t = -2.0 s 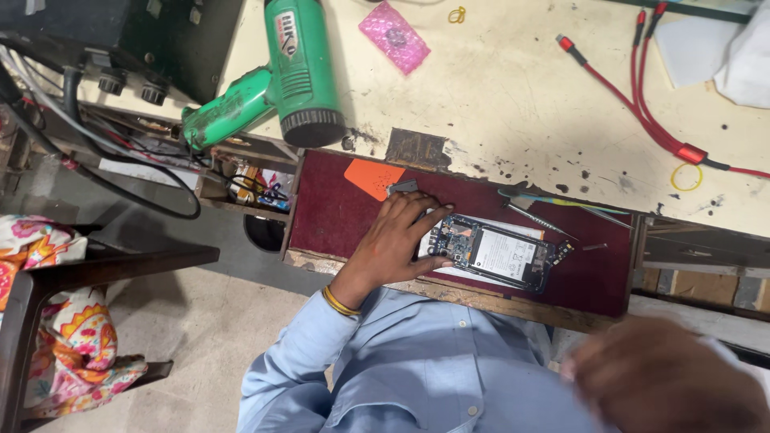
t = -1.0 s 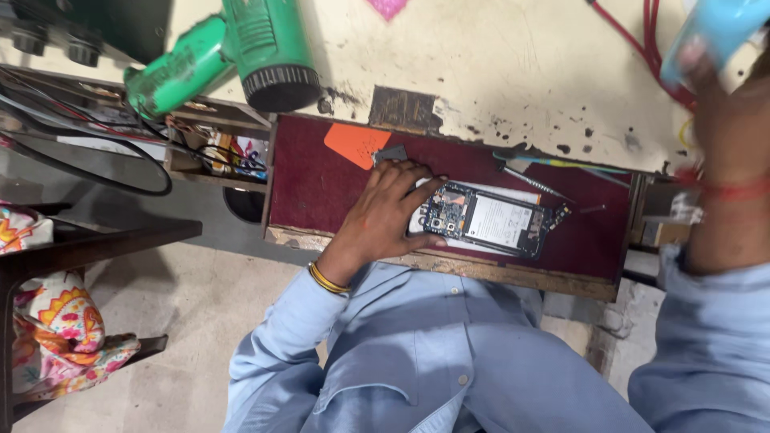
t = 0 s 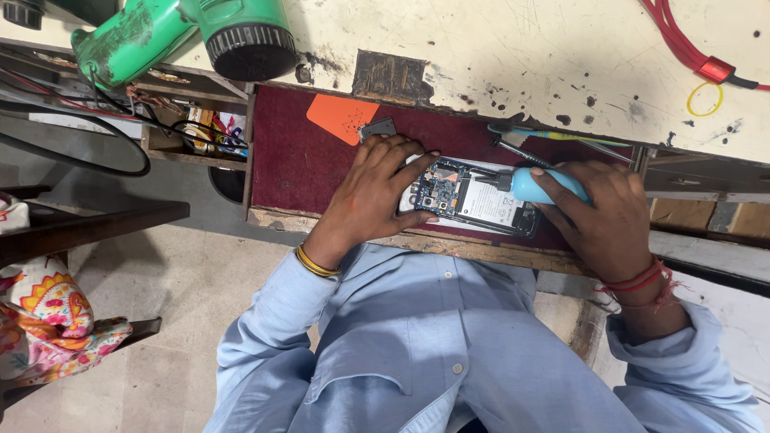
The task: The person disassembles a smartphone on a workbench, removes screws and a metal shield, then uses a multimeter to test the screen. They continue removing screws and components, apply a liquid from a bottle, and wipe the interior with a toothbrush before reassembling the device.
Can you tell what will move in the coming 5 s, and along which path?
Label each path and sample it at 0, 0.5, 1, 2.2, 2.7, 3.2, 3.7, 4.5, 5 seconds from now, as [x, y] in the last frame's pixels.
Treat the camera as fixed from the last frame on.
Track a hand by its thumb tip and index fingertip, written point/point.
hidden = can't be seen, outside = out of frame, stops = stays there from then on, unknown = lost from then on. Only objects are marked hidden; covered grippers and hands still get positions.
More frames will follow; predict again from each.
light blue squeeze bottle: [544, 185] [543, 185] [542, 185] outside hidden hidden hidden hidden hidden
blue and yellow toothbrush: [563, 137] [563, 137] [563, 137] [563, 137] [563, 137] [560, 144] [555, 206] [527, 197] [526, 196]
right hand: [538, 205]/[535, 171] [537, 206]/[533, 172] [538, 205]/[532, 172] outside outside [577, 159]/[575, 147] [566, 224]/[572, 207] [552, 215]/[533, 191] [552, 213]/[534, 191]

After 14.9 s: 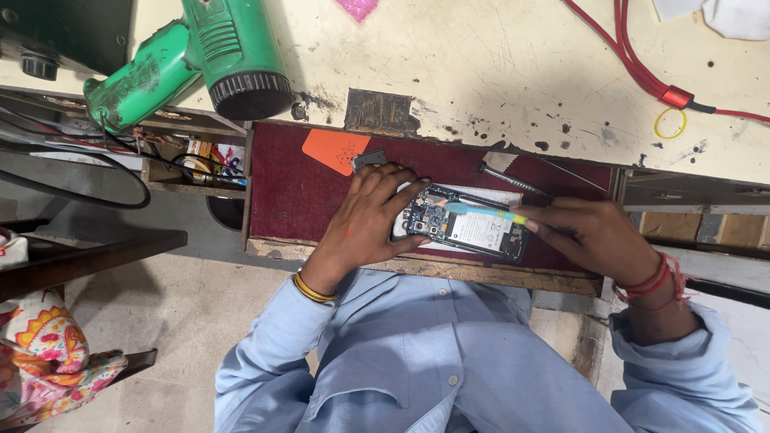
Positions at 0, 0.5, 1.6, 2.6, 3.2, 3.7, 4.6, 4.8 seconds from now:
blue and yellow toothbrush: [513, 216] [512, 216] [554, 178] [564, 184] stops
right hand: [533, 232]/[517, 209] [533, 232]/[517, 207] [554, 181]/[565, 172] [486, 223]/[462, 206] [487, 219]/[466, 204] [473, 228]/[462, 205] [476, 226]/[467, 200] [472, 233]/[466, 197]

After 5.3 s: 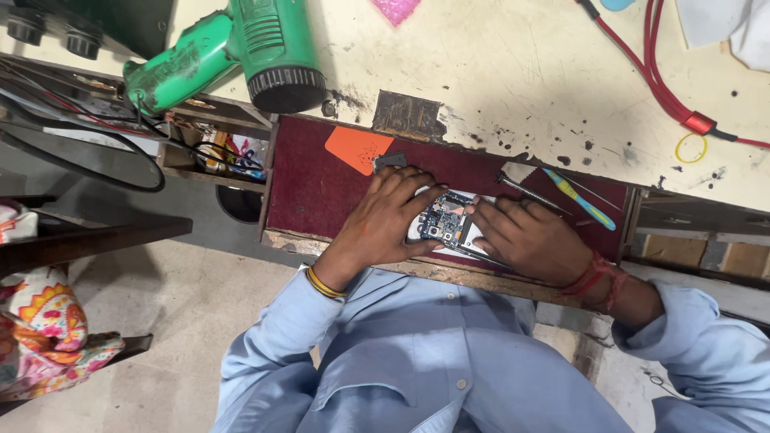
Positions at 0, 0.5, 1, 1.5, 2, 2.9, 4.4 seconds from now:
black camera cover plate: [390, 165] [395, 182] [390, 180] [384, 184] [445, 216] [452, 214] [441, 221]
left hand: [437, 247]/[443, 187] [422, 207]/[396, 150] [393, 213]/[378, 156] [385, 216]/[370, 153] [431, 247]/[440, 177] [451, 235]/[458, 170] [426, 251]/[435, 207]
right hand: [477, 244]/[474, 209] [479, 266]/[485, 197] [484, 262]/[490, 196] [482, 263]/[488, 196] [478, 260]/[486, 192] [470, 236]/[469, 186] [455, 264]/[457, 187]

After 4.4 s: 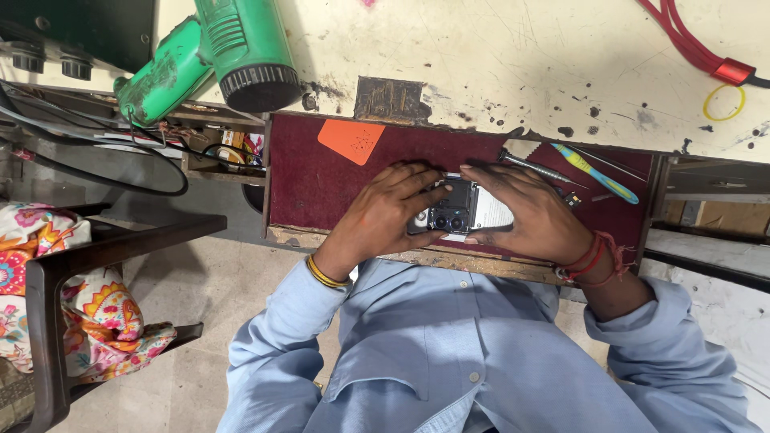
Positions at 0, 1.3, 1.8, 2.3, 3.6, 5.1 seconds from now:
opened smartphone: [485, 208] [491, 205] [495, 198] [497, 201] [503, 275] [504, 285]
black camera cover plate: [450, 204] [465, 201] [470, 194] [470, 196] [503, 239] [505, 249]
left hand: [440, 236]/[445, 190] [458, 226]/[465, 184] [462, 226]/[458, 157] [457, 229]/[457, 162] [492, 282]/[501, 217] [474, 243]/[493, 230]
right hand: [471, 247]/[468, 167] [478, 225]/[472, 181] [483, 222]/[484, 163] [475, 227]/[485, 169] [515, 264]/[505, 222] [510, 276]/[523, 220]

